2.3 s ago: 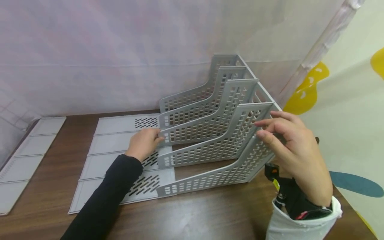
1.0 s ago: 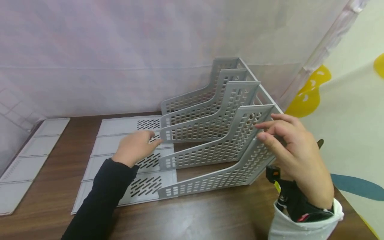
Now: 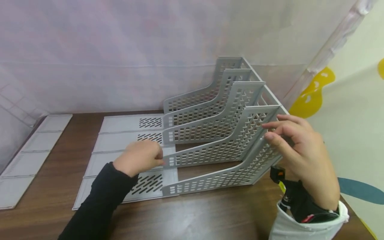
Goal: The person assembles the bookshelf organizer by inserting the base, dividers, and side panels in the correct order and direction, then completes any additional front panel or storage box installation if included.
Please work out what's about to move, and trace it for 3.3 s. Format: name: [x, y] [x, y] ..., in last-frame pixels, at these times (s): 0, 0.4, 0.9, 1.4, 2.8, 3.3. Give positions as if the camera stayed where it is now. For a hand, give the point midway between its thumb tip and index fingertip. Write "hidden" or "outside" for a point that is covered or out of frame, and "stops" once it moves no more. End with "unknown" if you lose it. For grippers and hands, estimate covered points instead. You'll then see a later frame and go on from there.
left hand: [161, 167] [166, 178] [134, 160] [136, 145] [167, 135] [167, 135]
right hand: [265, 138] [265, 140] [313, 115] [282, 112] [277, 116] [278, 114]

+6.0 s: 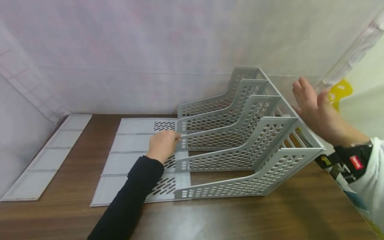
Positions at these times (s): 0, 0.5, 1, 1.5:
left hand: [180, 140] [178, 141] [126, 146] [115, 148]
right hand: [311, 90] [306, 116] [302, 109] unknown

